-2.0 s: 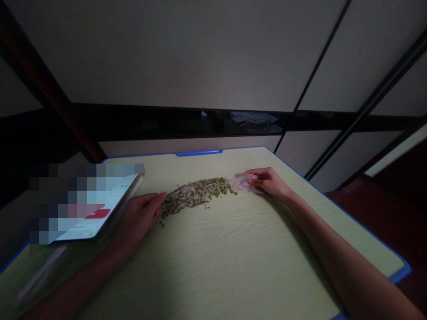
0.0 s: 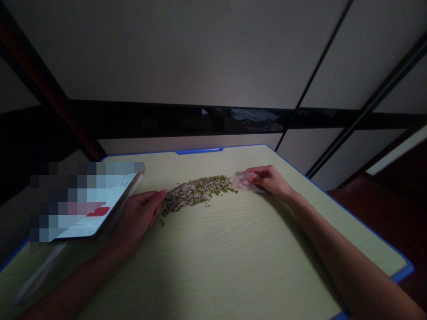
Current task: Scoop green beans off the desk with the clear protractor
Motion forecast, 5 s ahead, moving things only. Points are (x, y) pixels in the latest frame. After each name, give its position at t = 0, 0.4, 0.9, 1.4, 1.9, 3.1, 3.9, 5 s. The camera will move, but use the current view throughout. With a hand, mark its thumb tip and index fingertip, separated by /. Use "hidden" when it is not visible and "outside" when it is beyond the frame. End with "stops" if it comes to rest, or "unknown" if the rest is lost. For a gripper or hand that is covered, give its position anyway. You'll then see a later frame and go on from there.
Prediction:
clear pink protractor: (245, 181) (244, 182) (243, 181) (241, 182) (241, 183) (237, 185) (234, 186) (235, 188)
right hand: (247, 180)/(241, 176) (247, 181)/(240, 176) (245, 179)/(239, 174) (243, 180)/(238, 175) (242, 182)/(236, 177) (239, 184)/(233, 179) stops

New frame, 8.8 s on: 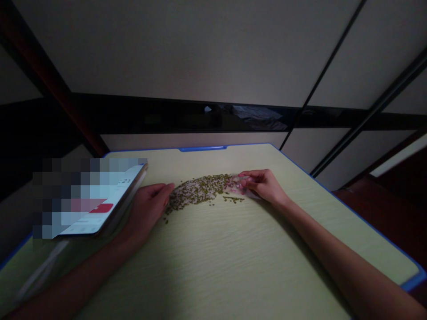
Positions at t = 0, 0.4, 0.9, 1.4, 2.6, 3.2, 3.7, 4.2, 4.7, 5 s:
clear pink protractor: (239, 185) (238, 184) (236, 183) (236, 185) (232, 184) (234, 186) (234, 187) stops
right hand: (241, 183)/(235, 178) (240, 181)/(234, 177) (239, 181)/(234, 177) (237, 182)/(232, 178) (234, 182)/(228, 179) (235, 184)/(230, 179) (235, 185)/(230, 181) stops

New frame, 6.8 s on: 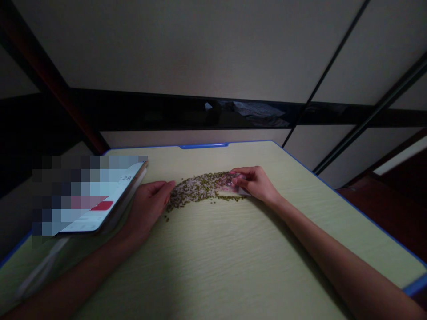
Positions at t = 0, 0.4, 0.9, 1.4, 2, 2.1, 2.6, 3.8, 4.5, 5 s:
clear pink protractor: (230, 182) (230, 184) (228, 184) (230, 185) (230, 184) (229, 184) (227, 186) (227, 191) stops
right hand: (231, 181)/(226, 177) (232, 183)/(226, 178) (231, 182)/(225, 178) (234, 183)/(228, 178) (232, 181)/(227, 176) (232, 181)/(227, 176) (232, 185)/(225, 179) (228, 188)/(220, 183) stops

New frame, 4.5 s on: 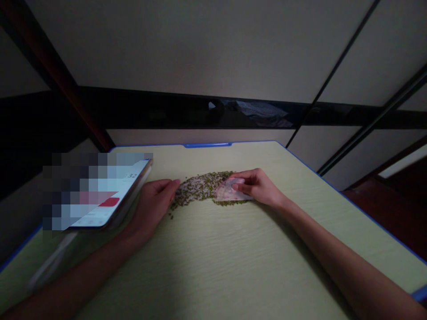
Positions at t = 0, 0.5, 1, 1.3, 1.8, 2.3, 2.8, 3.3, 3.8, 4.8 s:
clear pink protractor: (230, 190) (228, 190) (222, 198) (215, 210) (195, 240) (235, 191) (266, 190) (261, 207) (250, 223) (206, 281)
small batch of green beans: (230, 203) (229, 203) (226, 209) (221, 221) (214, 246) (227, 243) (227, 243) (227, 243) (228, 242) (189, 301)
right hand: (232, 188)/(224, 183) (231, 188)/(223, 182) (225, 195)/(216, 190) (217, 207)/(207, 202) (201, 234)/(188, 231) (239, 192)/(237, 186) (265, 189)/(278, 192) (261, 206)/(278, 209) (250, 220)/(269, 223) (206, 275)/(229, 277)

